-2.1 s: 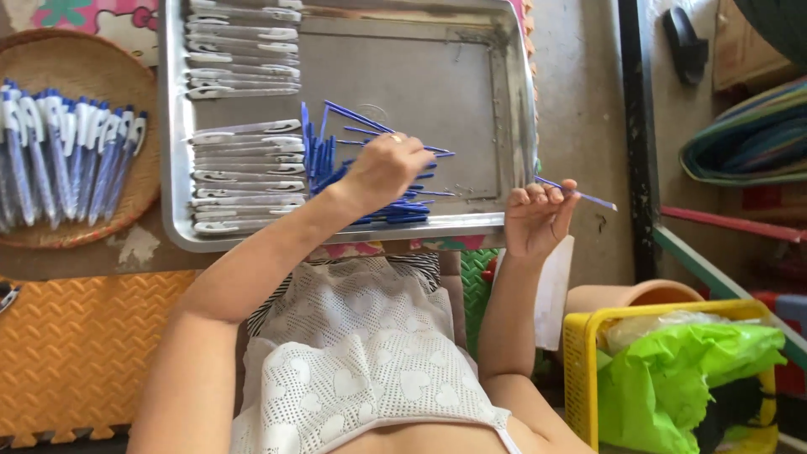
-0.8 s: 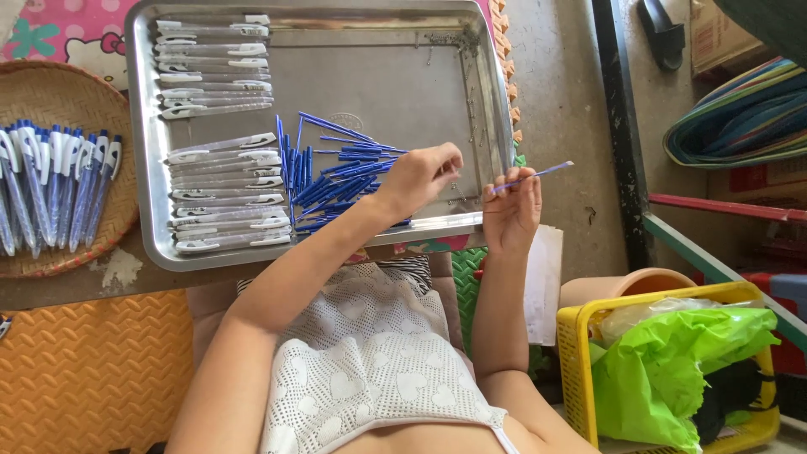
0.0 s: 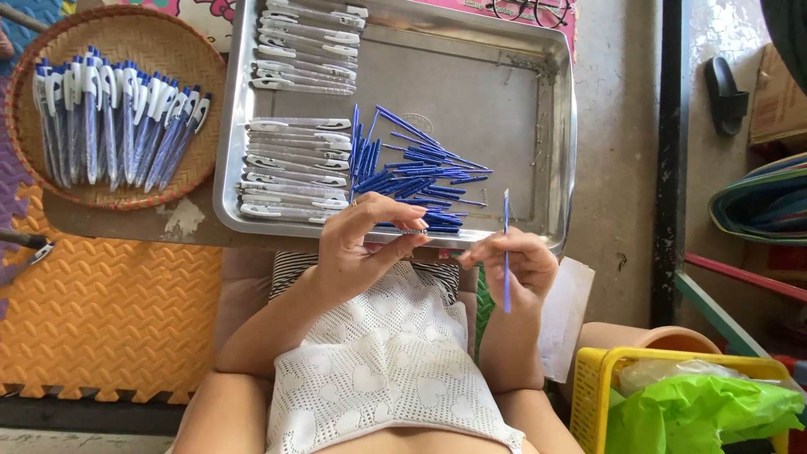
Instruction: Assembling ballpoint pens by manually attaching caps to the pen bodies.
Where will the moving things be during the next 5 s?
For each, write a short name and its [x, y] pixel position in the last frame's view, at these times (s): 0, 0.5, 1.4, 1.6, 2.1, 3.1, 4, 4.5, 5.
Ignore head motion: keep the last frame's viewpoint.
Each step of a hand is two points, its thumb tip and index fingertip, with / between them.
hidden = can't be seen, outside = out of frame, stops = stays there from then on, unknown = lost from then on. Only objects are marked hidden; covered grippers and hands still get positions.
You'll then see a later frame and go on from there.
thin blue ink refill: [507, 252] [521, 255] [486, 246] [467, 244] [473, 223] [511, 211] [509, 193] [438, 186] hidden
small metal spring: [415, 232] [419, 241] [434, 245] [434, 246] [452, 233] [485, 213] [462, 184] hidden hidden
clear pen barrel with white clip: [318, 16] [318, 16] [318, 16] [318, 16] [318, 16] outside [392, 182] [391, 226] [371, 210]
left hand: [423, 241]/[422, 218] [426, 250]/[429, 232] [434, 251]/[440, 235] [436, 250]/[443, 237] [444, 241]/[448, 205] outside [388, 178]/[407, 179] [388, 234]/[398, 213] [372, 223]/[374, 194]
right hand: [506, 263]/[498, 242] [527, 256]/[544, 253] [506, 249]/[503, 236] [491, 247]/[487, 238] [497, 219]/[489, 209] [530, 216]/[526, 202] [534, 204]/[534, 192] [431, 195]/[453, 158] [443, 208]/[453, 174]

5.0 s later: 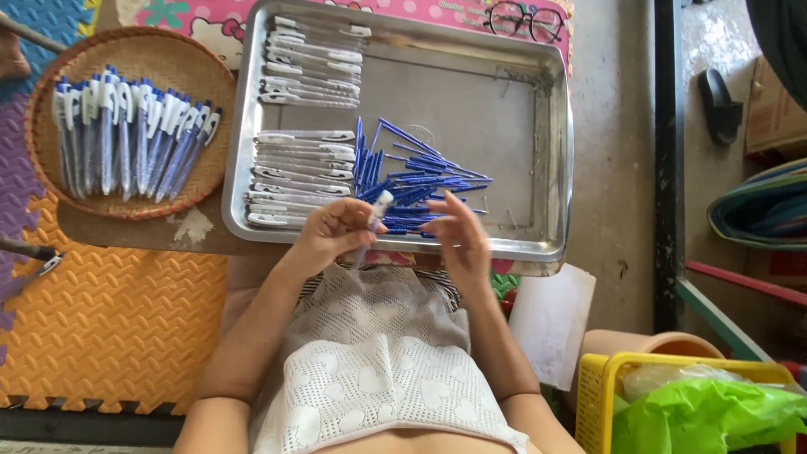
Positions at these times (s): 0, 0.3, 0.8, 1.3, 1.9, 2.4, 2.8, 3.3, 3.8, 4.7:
clear pen barrel with white clip: [371, 227] [357, 217] [359, 211] [408, 212] [408, 242] [404, 237] [408, 234] [408, 260] [428, 238] [473, 214]
blue pen plunger cap: hidden hidden hidden [437, 219] [488, 210] [483, 209] [463, 193] [471, 198] [495, 179] [516, 166]
left hand: [373, 240]/[374, 211] [354, 225]/[355, 199] [354, 219]/[356, 193] [409, 229]/[401, 199] [420, 253]/[420, 227] [408, 236]/[415, 221] [415, 236]/[417, 216] [419, 244]/[423, 226] [429, 241]/[435, 217] [453, 240]/[454, 207]
right hand: [441, 224]/[450, 191] [498, 192]/[493, 185] [480, 198]/[477, 184] [453, 228]/[444, 221] [514, 215]/[506, 202] [497, 210]/[495, 195] [457, 199]/[452, 186] [471, 204]/[458, 202] [501, 205]/[486, 194] [510, 181]/[491, 154]

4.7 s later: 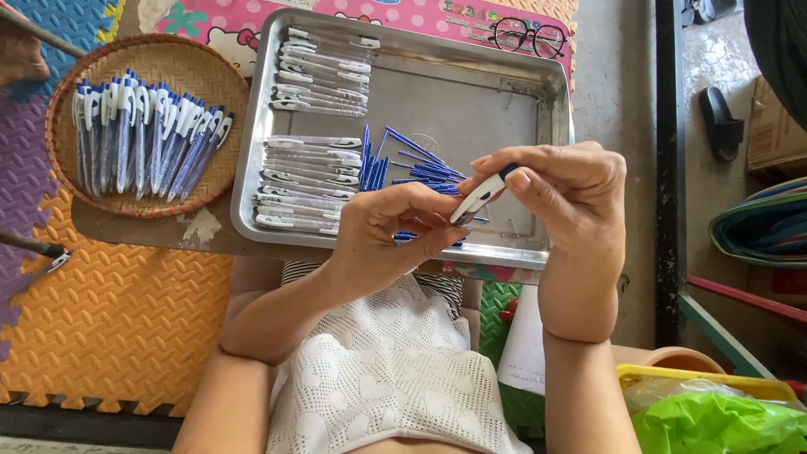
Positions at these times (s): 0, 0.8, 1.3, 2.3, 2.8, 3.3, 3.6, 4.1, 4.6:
clear pen barrel with white clip: [467, 211] [457, 189] [440, 180] [431, 214] [429, 233] [431, 229] [412, 219] [38, 65] [81, 110]
blue pen plunger cap: [508, 172] [500, 149] [474, 141] [470, 195] [471, 230] [475, 216] [454, 199] [12, 3] hidden
left hand: [454, 244]/[454, 212] [448, 226]/[448, 182] [426, 207]/[430, 189] [418, 230]/[414, 219] [410, 238]/[411, 229] [416, 245]/[418, 231] [394, 228]/[395, 215] [48, 78]/[40, 71] [83, 101]/[70, 86]
right hand: [503, 185]/[486, 161] [483, 181]/[504, 139] [421, 185]/[426, 129] [414, 216]/[418, 199] [476, 223]/[416, 228] [427, 228]/[426, 214] [418, 226]/[432, 181] [484, 196]/[494, 165] [464, 201]/[466, 179]

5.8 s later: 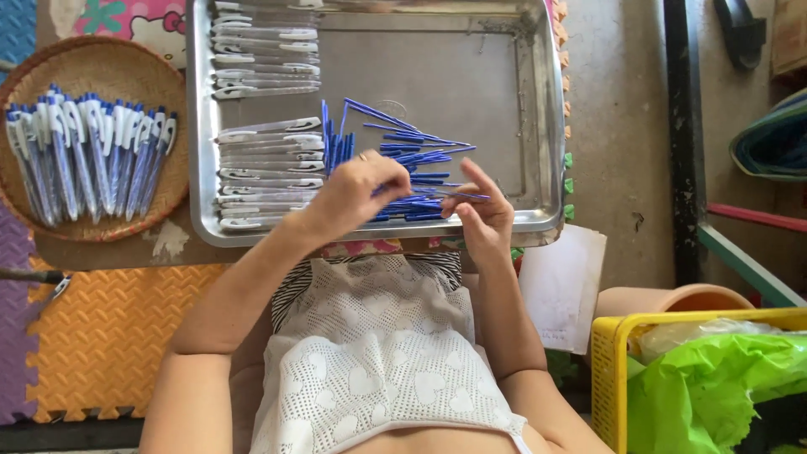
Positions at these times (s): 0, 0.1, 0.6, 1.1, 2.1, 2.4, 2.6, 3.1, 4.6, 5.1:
thin blue ink refill: [451, 194] [481, 199] [610, 209] [580, 209] [578, 189] [565, 184] [542, 182] [503, 203] [462, 204] [450, 207]
small metal spring: hidden hidden hidden hidden hidden [493, 129] [480, 160] [443, 194] hidden hidden
left hand: [407, 187]/[407, 187] [432, 198]/[436, 195] [524, 129]/[527, 121] [531, 131]/[531, 129] [506, 121]/[514, 125] [487, 130]/[494, 121] [459, 156]/[468, 138] [421, 193]/[429, 172] unknown
right hand: [463, 203]/[465, 171] [507, 200]/[494, 190] [642, 226]/[639, 212] [614, 217]/[609, 210] [604, 202]/[599, 192] [587, 196]/[581, 183] [581, 197]/[568, 180] [546, 213]/[518, 201] [480, 205]/[464, 195] [477, 211]/[464, 202]

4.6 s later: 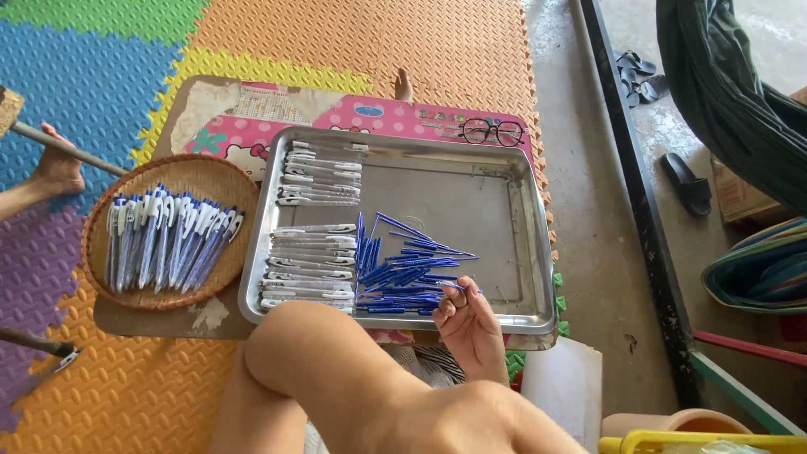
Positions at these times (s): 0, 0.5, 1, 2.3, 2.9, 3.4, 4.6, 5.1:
thin blue ink refill: [462, 289] [452, 288] [453, 288] [502, 295] [467, 291] [458, 293] hidden hidden
small metal spring: hidden hidden hidden [484, 288] [437, 287] [426, 284] hidden hidden
clear pen barrel with white clip: [314, 230] [314, 230] [314, 230] [314, 230] [329, 238] [349, 246] [356, 328] [349, 305]
right hand: [476, 292]/[464, 281] [473, 294]/[463, 284] [471, 291]/[459, 280] [516, 304]/[506, 287] [486, 294]/[472, 285] [475, 297]/[459, 289] [373, 309]/[366, 288] [478, 284]/[469, 278]

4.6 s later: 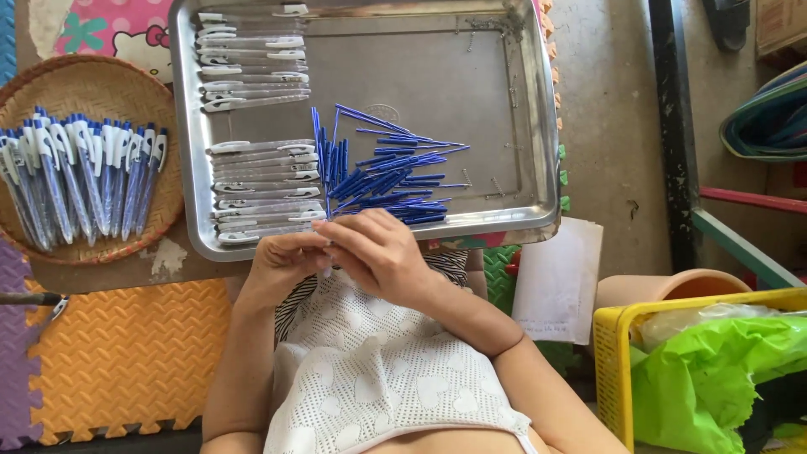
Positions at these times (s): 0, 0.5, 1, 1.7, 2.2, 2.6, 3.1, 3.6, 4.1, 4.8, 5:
clear pen barrel with white clip: [320, 252] [305, 227] [303, 236] [355, 243] [351, 247] [369, 252] [373, 256] [389, 257] [403, 253] [410, 236] [416, 238]
blue pen plunger cap: hidden hidden hidden [394, 247] [435, 213] [461, 201] [459, 210] [446, 206] [441, 194] [446, 159] [447, 168]
left hand: [325, 263]/[327, 243] [302, 231]/[303, 209] [300, 238]/[302, 215] [359, 244]/[357, 218] [358, 247]/[357, 221] [371, 256]/[375, 230] [367, 251]/[388, 232] [378, 254]/[397, 232] [388, 254]/[415, 236] [390, 245]/[424, 221] [395, 245]/[428, 224]
right hand: [329, 245]/[313, 224] [461, 176]/[450, 171] [432, 184]/[419, 174] [390, 257]/[386, 245] [465, 204]/[449, 199] [470, 206]/[473, 182] [485, 210]/[468, 192] [453, 204]/[441, 197] [434, 186]/[422, 197] [473, 160]/[447, 131] [462, 161]/[449, 153]

